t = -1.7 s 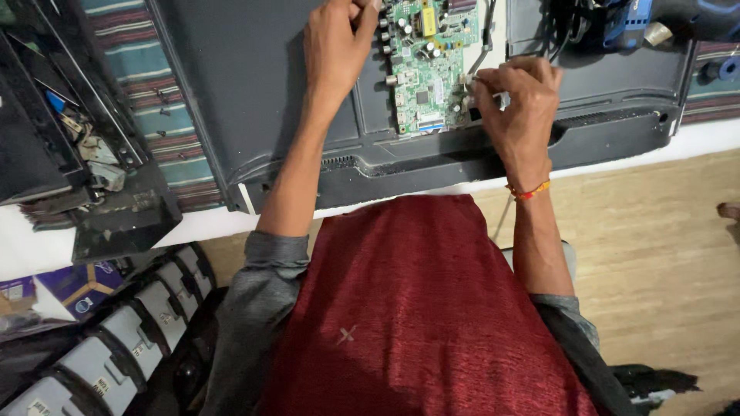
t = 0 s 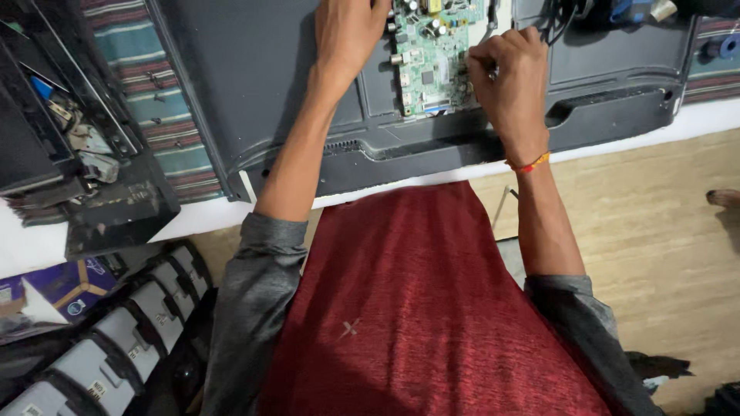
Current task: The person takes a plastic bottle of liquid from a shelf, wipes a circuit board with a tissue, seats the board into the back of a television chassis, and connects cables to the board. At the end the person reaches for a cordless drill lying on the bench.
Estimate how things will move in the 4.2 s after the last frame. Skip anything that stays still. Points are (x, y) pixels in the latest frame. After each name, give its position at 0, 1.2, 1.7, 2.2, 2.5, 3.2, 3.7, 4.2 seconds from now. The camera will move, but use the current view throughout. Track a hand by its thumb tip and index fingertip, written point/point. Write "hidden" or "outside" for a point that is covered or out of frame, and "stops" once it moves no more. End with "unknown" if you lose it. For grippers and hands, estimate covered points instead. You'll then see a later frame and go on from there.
red and black connector cable: (488, 72) (478, 63) (473, 65) (467, 61) (470, 73) hidden hidden hidden
right hand: (476, 63)/(478, 63) (481, 90)/(478, 82) (486, 89)/(476, 90) (476, 86)/(474, 84) (472, 85)/(470, 74) (429, 74)/(444, 23) (429, 74)/(436, 25) (457, 10)/outside

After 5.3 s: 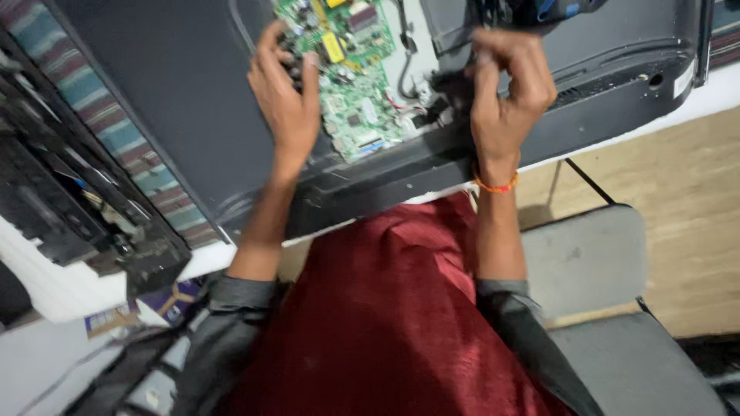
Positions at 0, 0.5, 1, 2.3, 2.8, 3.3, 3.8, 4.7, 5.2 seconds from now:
green circuit board: (345, 72) (343, 75) (358, 61) hidden (375, 18) stops
black plastic cover with label: (46, 202) (46, 202) (46, 202) (46, 202) (46, 202) (107, 220) (74, 196) (284, 116) (322, 66)
left hand: (311, 58)/(280, 27) (306, 70)/(277, 40) (345, 52)/(296, 23) unknown
right hand: (490, 54)/(482, 41) (519, 60)/(517, 40) (525, 20)/(519, 9) (424, 117)/(420, 114) (470, 83)/(463, 75) (453, 74)/(442, 66) (449, 76)/(439, 68) (355, 103)/(334, 83) (385, 60)/(379, 18)

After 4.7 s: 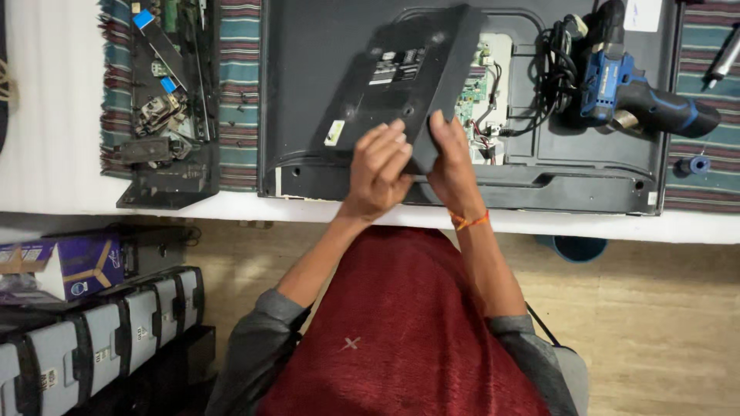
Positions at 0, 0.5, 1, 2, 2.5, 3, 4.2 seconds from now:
black plastic cover with label: (402, 90) (420, 92) (456, 112) (455, 107) (445, 109) (443, 111) (453, 106)
left hand: (417, 170)/(409, 145) (379, 124)/(357, 92) (417, 143)/(395, 102) (414, 118)/(394, 79) (424, 102)/(404, 59) (414, 109)/(405, 70) (380, 61)/(370, 23)
right hand: (442, 116)/(425, 104) (468, 105)/(468, 84) (511, 137)/(520, 121) (510, 141)/(518, 123) (503, 167)/(521, 155) (476, 171)/(494, 162) (499, 162)/(513, 142)

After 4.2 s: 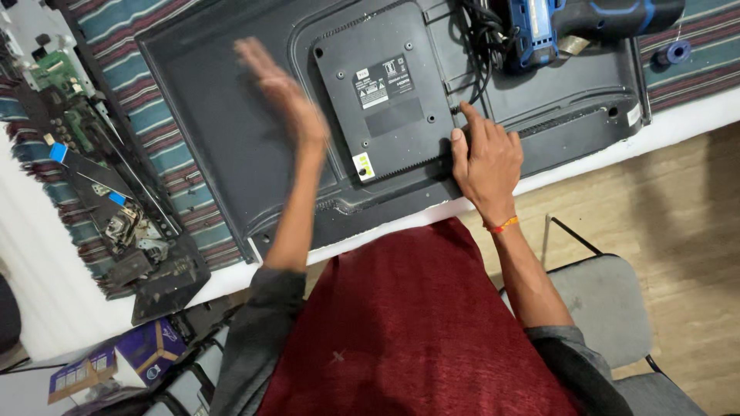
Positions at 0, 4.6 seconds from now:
black plastic cover with label: (385, 95) (400, 99)
right hand: (457, 131)/(463, 104) (389, 153)/(427, 107)

